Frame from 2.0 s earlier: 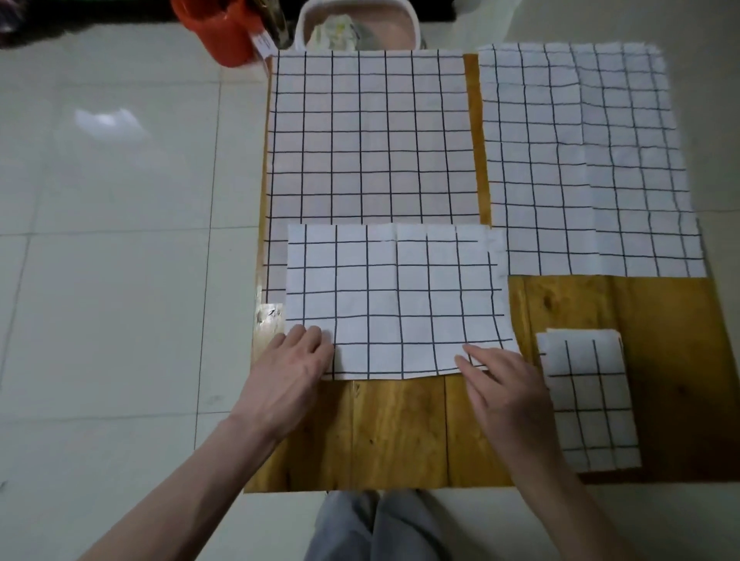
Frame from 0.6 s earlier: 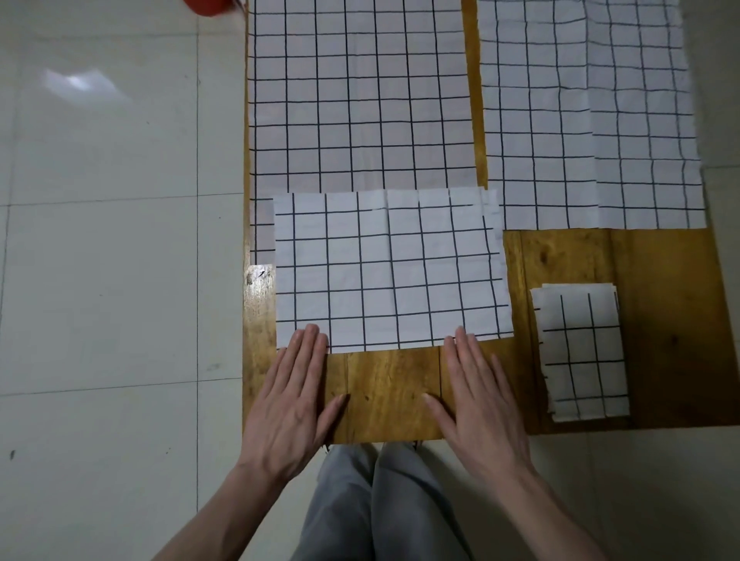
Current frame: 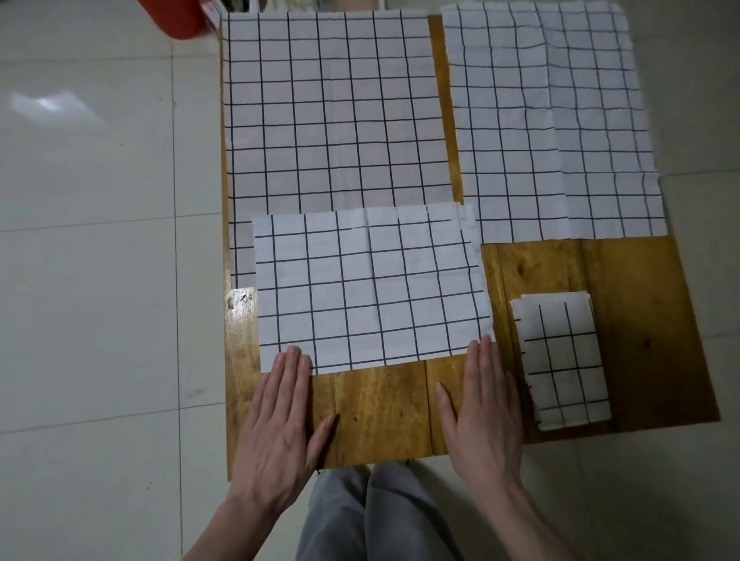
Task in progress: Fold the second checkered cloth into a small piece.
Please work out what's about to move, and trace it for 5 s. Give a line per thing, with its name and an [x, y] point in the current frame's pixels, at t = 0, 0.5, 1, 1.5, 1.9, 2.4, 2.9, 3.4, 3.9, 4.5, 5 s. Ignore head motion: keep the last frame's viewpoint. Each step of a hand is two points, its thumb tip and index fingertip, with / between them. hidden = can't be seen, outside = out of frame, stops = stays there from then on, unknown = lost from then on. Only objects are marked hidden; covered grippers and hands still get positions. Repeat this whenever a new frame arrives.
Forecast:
white checkered cloth: [373, 288] [373, 288] [373, 289] [353, 283] [302, 284] [308, 292] [311, 293] [311, 290] [312, 289] [317, 287] [342, 288]
left hand: [330, 411]/[301, 357] [347, 405]/[326, 354] [361, 399]/[354, 350] [362, 398]/[349, 346] [308, 384]/[276, 338] [291, 381]/[259, 339] [288, 379]/[268, 340] [366, 387]/[352, 340] [367, 399]/[359, 352] [372, 409]/[364, 355] [357, 419]/[345, 359]
right hand: [439, 383]/[479, 343] [458, 346]/[496, 319] [460, 339]/[486, 323] [443, 318]/[426, 318] [327, 343]/[331, 295] [267, 365]/[286, 319] [354, 298]/[346, 266] [361, 293]/[359, 263] [366, 290]/[359, 255] [357, 238]/[364, 205] [397, 260]/[403, 244]

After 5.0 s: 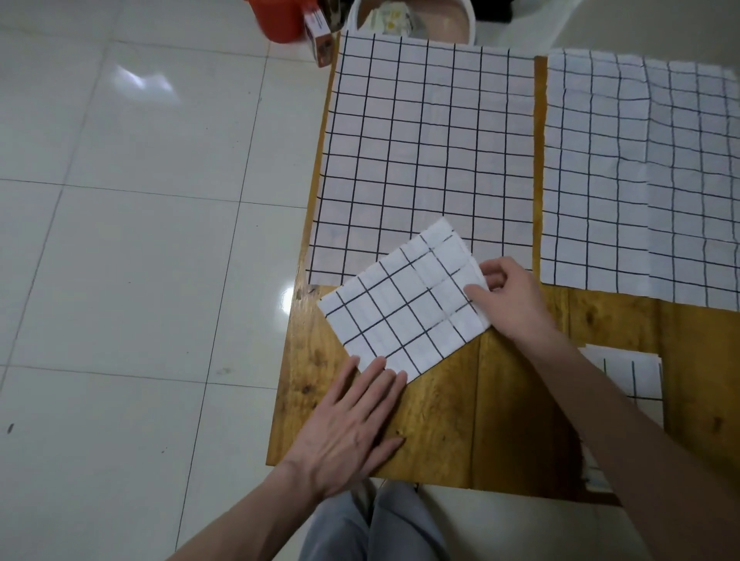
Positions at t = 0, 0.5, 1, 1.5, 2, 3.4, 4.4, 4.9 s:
white checkered cloth: [407, 301] [431, 308] [428, 308] [427, 308] [427, 308] [420, 309] [401, 306] [404, 311]
left hand: [402, 433]/[399, 371] [394, 394]/[384, 344] [391, 396]/[391, 345] [395, 408]/[381, 345] [381, 404]/[365, 345] [402, 387]/[389, 337] [372, 375]/[369, 336] [371, 371]/[363, 331]
right hand: [467, 285]/[475, 270] [505, 322]/[518, 309] [391, 402]/[411, 348] [423, 406]/[445, 350] [466, 396]/[489, 349] [470, 344]/[466, 318] [416, 327]/[412, 301] [434, 302]/[441, 293]

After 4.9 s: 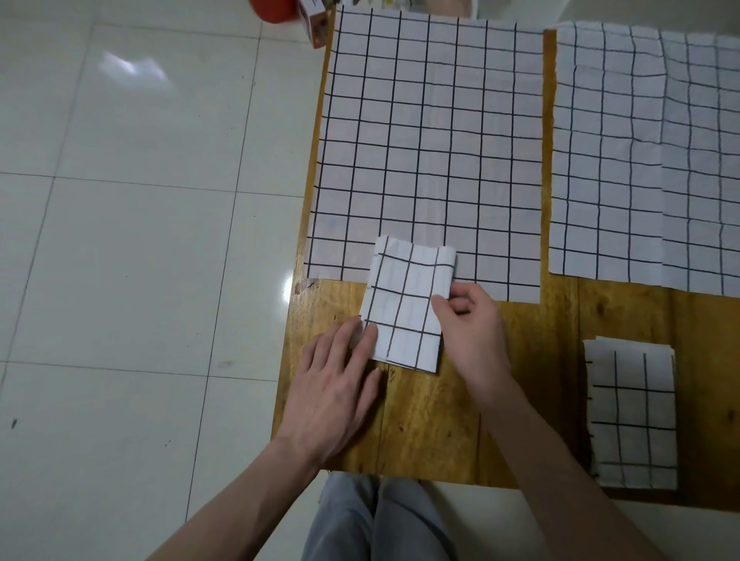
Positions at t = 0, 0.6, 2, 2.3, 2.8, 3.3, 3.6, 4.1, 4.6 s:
white checkered cloth: [407, 304] [431, 304] [436, 301] [436, 301] [438, 298] [436, 304] [446, 306] [455, 316] [502, 340]
left hand: [374, 367]/[365, 326] [404, 379]/[397, 332] [403, 384]/[397, 335] [405, 384]/[399, 332] [411, 336]/[391, 306] [402, 317]/[375, 306] [403, 316]/[411, 302] [430, 291]/[423, 278] [470, 318]/[468, 320]
right hand: [438, 295]/[446, 286] [452, 340]/[435, 351] [444, 384]/[466, 338] [454, 380]/[479, 337] [466, 356]/[482, 324] [457, 351]/[477, 314] [464, 338]/[491, 296] [483, 303]/[483, 291] [534, 325]/[533, 320]

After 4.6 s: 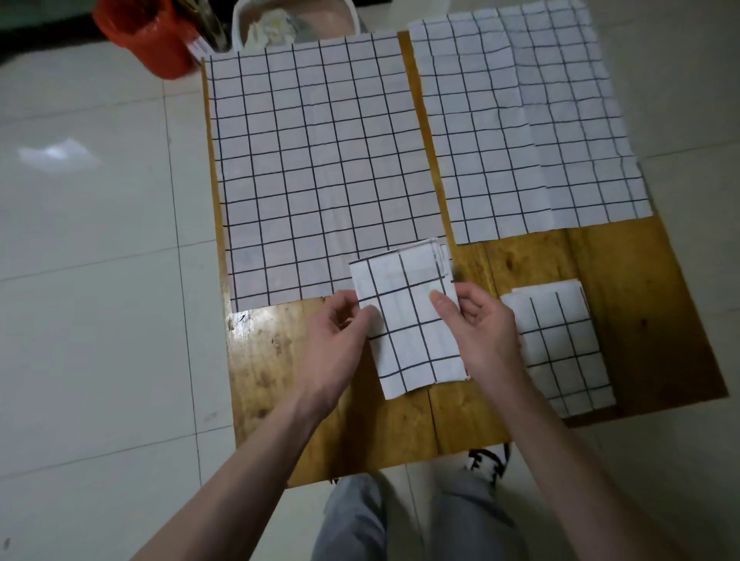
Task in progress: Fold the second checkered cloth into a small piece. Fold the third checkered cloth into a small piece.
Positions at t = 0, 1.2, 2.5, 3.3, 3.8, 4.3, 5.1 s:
white checkered cloth: [410, 318] [652, 331] [655, 341] stops
left hand: [374, 307]/[377, 309] [609, 308]/[614, 315] [520, 308]/[494, 281] unknown
right hand: [435, 297]/[434, 292] [689, 307]/[690, 307] [593, 298]/[594, 257] unknown

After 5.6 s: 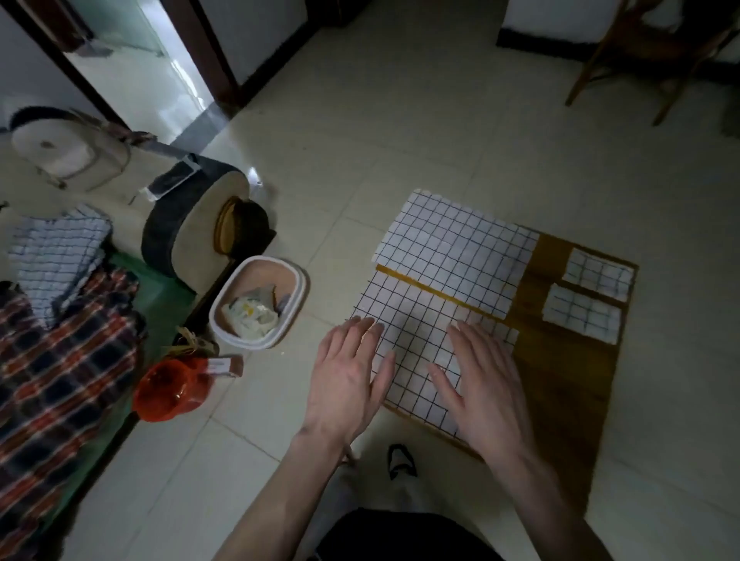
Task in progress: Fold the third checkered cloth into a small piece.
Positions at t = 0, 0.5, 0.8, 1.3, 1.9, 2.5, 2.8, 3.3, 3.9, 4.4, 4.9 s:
pale pinkish checkered cloth: [425, 349] [425, 349] [425, 349] [425, 349] [414, 363] [413, 362] [415, 364] [410, 362] [417, 358] [450, 300] [433, 313]
left hand: [389, 352]/[377, 328] [379, 335]/[377, 319] [393, 346]/[391, 332] [406, 390]/[406, 365] [388, 394]/[389, 370] [386, 379]/[393, 359] [385, 377]/[389, 359] [381, 366]/[383, 363] [388, 339]/[389, 336] [410, 278]/[413, 274] [374, 335]/[391, 322]
right hand: [434, 365]/[452, 330] [419, 349]/[440, 335] [421, 365]/[440, 355] [434, 370]/[444, 352] [411, 415]/[421, 401] [438, 384]/[440, 375] [441, 386]/[445, 378] [443, 380]/[449, 373] [454, 355]/[456, 352] [498, 302]/[500, 296] [470, 369]/[466, 349]

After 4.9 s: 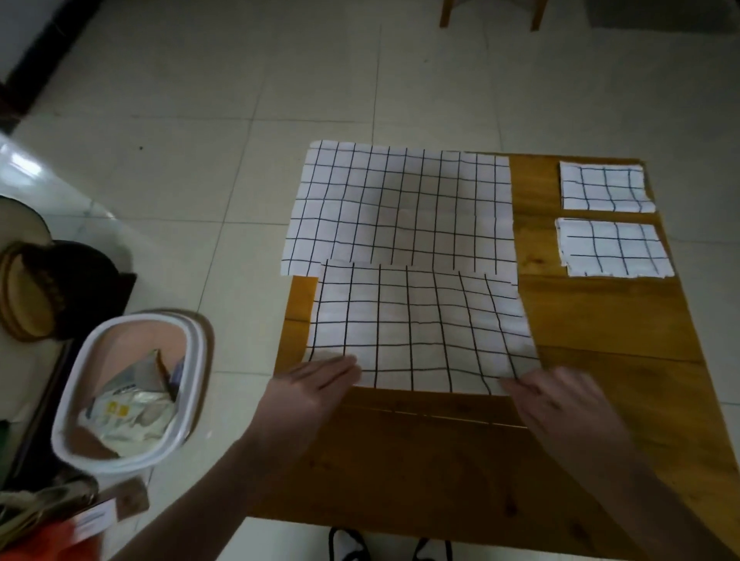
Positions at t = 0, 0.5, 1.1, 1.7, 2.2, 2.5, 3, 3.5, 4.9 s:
pale pinkish checkered cloth: [421, 329] [419, 371] [425, 383] [433, 392] [433, 394] [433, 394] [433, 394] [433, 394] [483, 408]
left hand: [333, 408]/[354, 374] [339, 499]/[358, 434] [363, 471]/[367, 437] [386, 479]/[390, 438] [399, 454]/[375, 397] [407, 461]/[375, 396] [408, 462]/[370, 394] [408, 462]/[369, 394] [431, 476]/[405, 417]
right hand: [523, 408]/[506, 377] [511, 464]/[501, 432] [512, 484]/[512, 458] [459, 450]/[465, 411] [421, 440]/[445, 395] [472, 444]/[500, 401] [500, 445]/[531, 403] [517, 449]/[559, 425] [582, 450]/[579, 474]

